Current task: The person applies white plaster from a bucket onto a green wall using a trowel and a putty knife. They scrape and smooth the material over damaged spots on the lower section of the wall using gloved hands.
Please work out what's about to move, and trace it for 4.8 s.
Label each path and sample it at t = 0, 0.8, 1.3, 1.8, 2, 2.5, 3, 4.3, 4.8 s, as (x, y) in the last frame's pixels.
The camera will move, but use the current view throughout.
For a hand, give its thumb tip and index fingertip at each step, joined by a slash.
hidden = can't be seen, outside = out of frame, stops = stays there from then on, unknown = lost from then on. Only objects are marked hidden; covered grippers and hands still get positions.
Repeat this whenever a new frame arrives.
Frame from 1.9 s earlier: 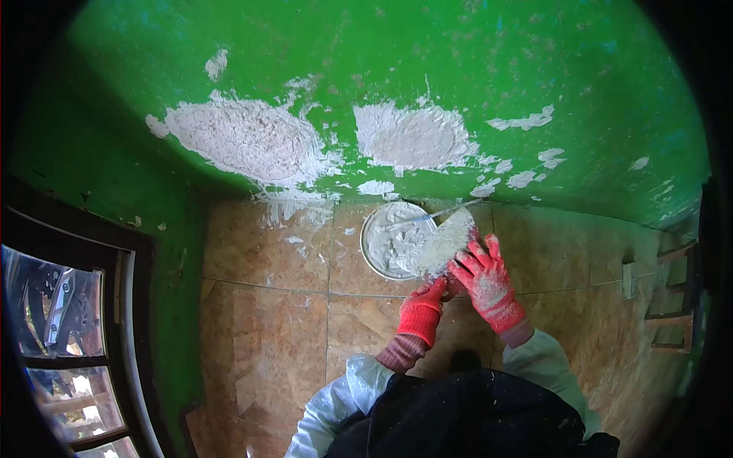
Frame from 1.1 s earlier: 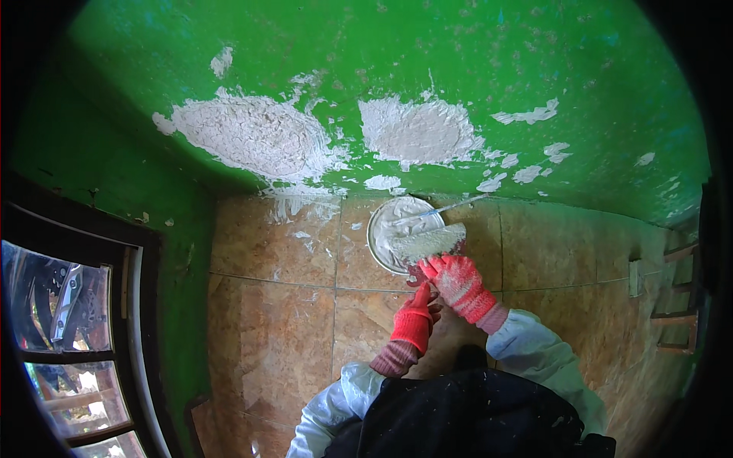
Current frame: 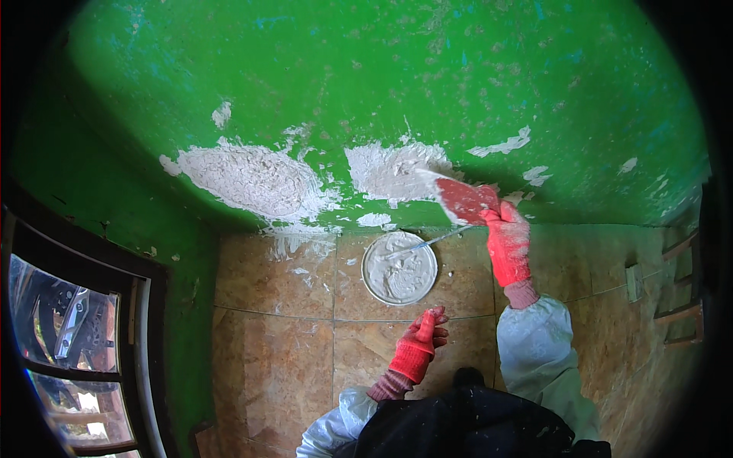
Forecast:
red plastic plaster scraper: (460, 198) (447, 186) (448, 183) (464, 189) (449, 205) (448, 208) (448, 207) (429, 200) (435, 189)
right hand: (486, 208)/(485, 198) (470, 197)/(469, 190) (471, 195)/(469, 191) (483, 202)/(481, 200) (471, 215)/(470, 207) (472, 216)/(471, 208) (473, 216)/(470, 211) (457, 212)/(453, 204) (458, 200)/(457, 196)

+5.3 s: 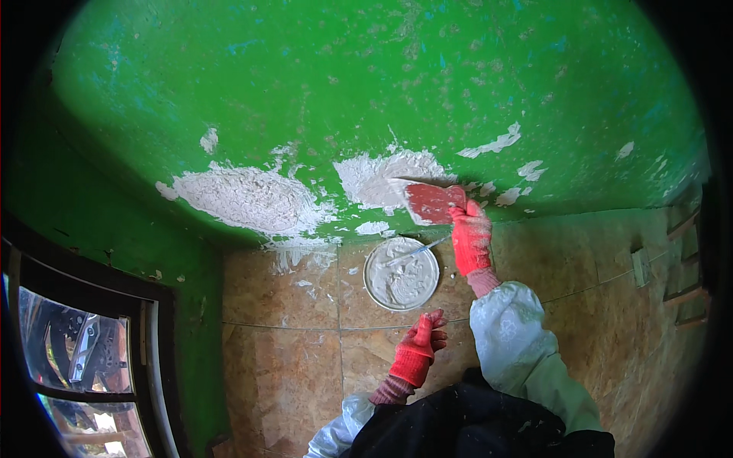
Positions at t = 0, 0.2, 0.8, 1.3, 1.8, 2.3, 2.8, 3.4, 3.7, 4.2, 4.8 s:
red plastic plaster scraper: (429, 202) (454, 203) (451, 196) (440, 195) (443, 203) (451, 200) (461, 206) (477, 205) (437, 267) (400, 298) (314, 295)
white plaster bucket: (401, 273) (401, 273) (401, 273) (401, 273) (401, 273) (401, 273) (401, 273) (399, 273) (397, 274) (365, 285) (302, 281)
left hand: (424, 315)/(440, 313) (420, 314)/(439, 312) (421, 315)/(437, 313) (427, 315)/(443, 314) (419, 313)/(430, 317) (403, 322)/(404, 314) (387, 307)/(394, 304) (397, 308)/(396, 308) (392, 311)/(392, 312) (349, 318)/(355, 320) (303, 305)/(308, 308)
right hand: (452, 210)/(450, 200) (477, 213)/(476, 207) (474, 206)/(473, 199) (463, 207)/(463, 200) (469, 213)/(468, 205) (472, 208)/(471, 200) (481, 218)/(480, 211) (498, 219)/(497, 213) (468, 278)/(464, 265) (428, 316)/(411, 307) (335, 315)/(317, 307)

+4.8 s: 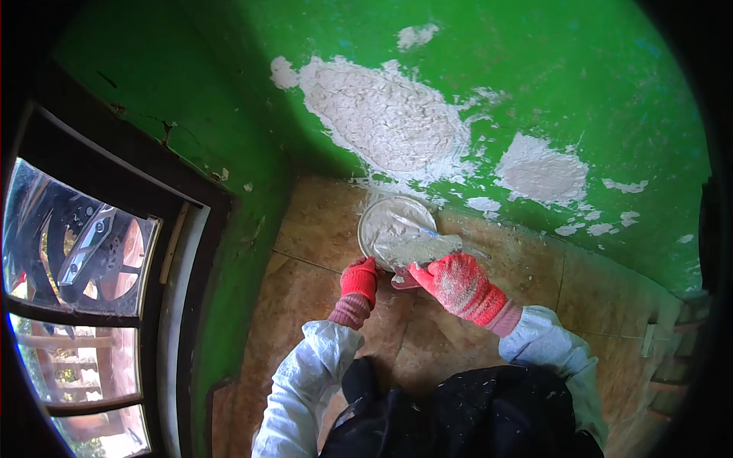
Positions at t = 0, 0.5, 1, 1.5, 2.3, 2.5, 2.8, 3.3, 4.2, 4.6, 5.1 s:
red plastic plaster scraper: (417, 253) (390, 255) (396, 244) (395, 244) (396, 227) (406, 199) (401, 149) (420, 156) (476, 119) (422, 114) (385, 106)
white plaster bucket: (396, 231) (374, 228) stops
left hand: (371, 255)/(375, 260) (357, 269)/(359, 264) (361, 273)/(361, 268) (361, 267)/(366, 267) (368, 267)/(375, 262) (369, 264)/(375, 258) (372, 263)/(379, 260) (383, 264)/(390, 258) (410, 262)/(419, 256) (404, 264)/(413, 259) (398, 264)/(408, 260)
right hand: (432, 281)/(416, 266) (394, 279)/(382, 265) (373, 267)/(370, 252) (373, 271)/(370, 258) (394, 266)/(378, 248) (405, 240)/(402, 224) (426, 183)/(413, 158) (448, 169)/(447, 151) (501, 143)/(506, 128) (445, 121)/(449, 108) (405, 110)/(417, 95)

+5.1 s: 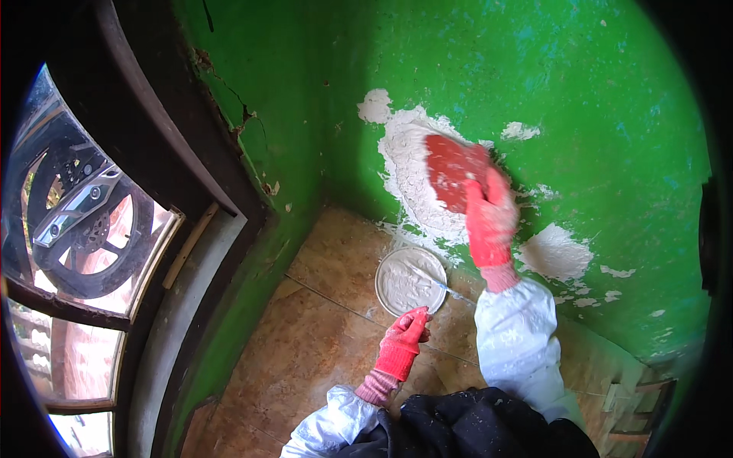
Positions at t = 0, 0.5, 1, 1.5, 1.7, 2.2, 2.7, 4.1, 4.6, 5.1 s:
red plastic plaster scraper: (454, 171) (485, 214) (419, 304) (414, 289) (414, 286) (420, 276) (425, 223) (451, 229) (453, 244) (447, 245)
left hand: (421, 314)/(426, 311) (424, 319)/(430, 316) (386, 329)/(390, 326) (380, 317)/(381, 314) (376, 313)/(376, 310) (376, 317)/(380, 310) (376, 315)/(381, 311) (403, 312)/(412, 312) stops
right hand: (472, 182)/(482, 169) (501, 231)/(505, 222) (414, 331)/(401, 314) (385, 309)/(382, 289) (391, 311)/(384, 292) (409, 316)/(392, 299) (436, 257)/(419, 231) (468, 233)/(468, 213) (468, 241)/(468, 221) (462, 243)/(464, 223)

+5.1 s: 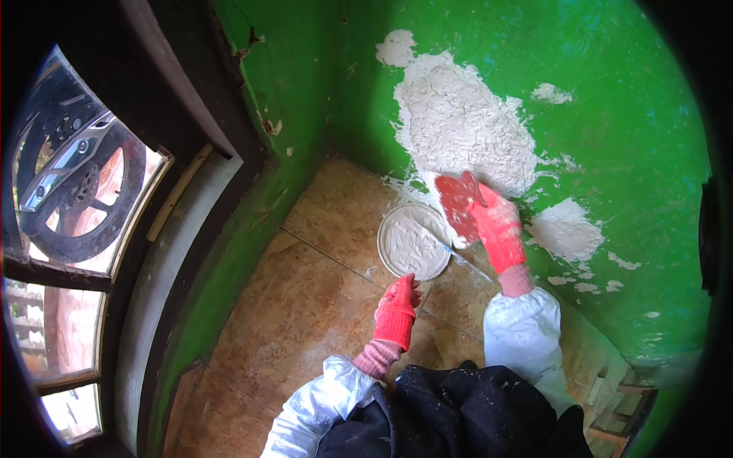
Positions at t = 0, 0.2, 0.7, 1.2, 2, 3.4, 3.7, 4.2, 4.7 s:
red plastic plaster scraper: (456, 206) (464, 205) (448, 232) (469, 239) (471, 241) (434, 255) (427, 258) (423, 258) (428, 262)
long thin metal putty knife: (450, 251) (450, 251) (450, 251) (450, 251) (469, 245) (412, 259) (408, 261) (408, 266) (410, 249)
left hand: (406, 278)/(414, 279) (410, 277)/(419, 280) (403, 282)/(403, 278) (464, 295)/(464, 290) (466, 285)/(467, 295) (395, 309)/(389, 305) (391, 309)/(387, 306) (392, 309)/(388, 308) (419, 256)/(414, 249)
right hand: (473, 206)/(476, 186) (481, 205)/(482, 183) (468, 243)/(467, 223) (491, 250)/(493, 232) (502, 248)/(505, 237) (459, 243)/(454, 240) (459, 263)/(458, 237) (447, 264)/(438, 254) (448, 277)/(439, 263)

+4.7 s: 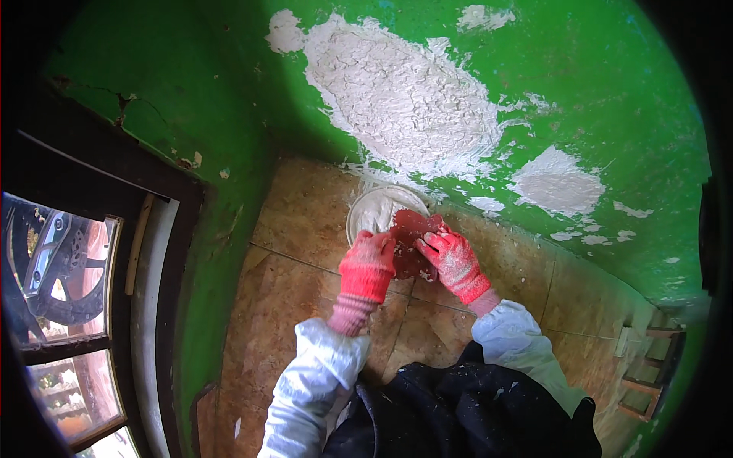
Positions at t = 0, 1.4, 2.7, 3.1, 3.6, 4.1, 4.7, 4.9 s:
left hand: (393, 243)/(387, 236) (417, 289)/(411, 273) (397, 271)/(378, 249) (285, 288)/(293, 287) (164, 395)/(166, 392) (165, 405)/(147, 400) (184, 384)/(158, 367) (179, 387)/(149, 370)
right hand: (434, 257)/(420, 243) (429, 218)/(434, 222) (417, 215)/(418, 219) (260, 277)/(261, 278) (141, 332)/(144, 333) (147, 326)/(147, 318) (124, 271)/(122, 268) (141, 214)/(135, 211)

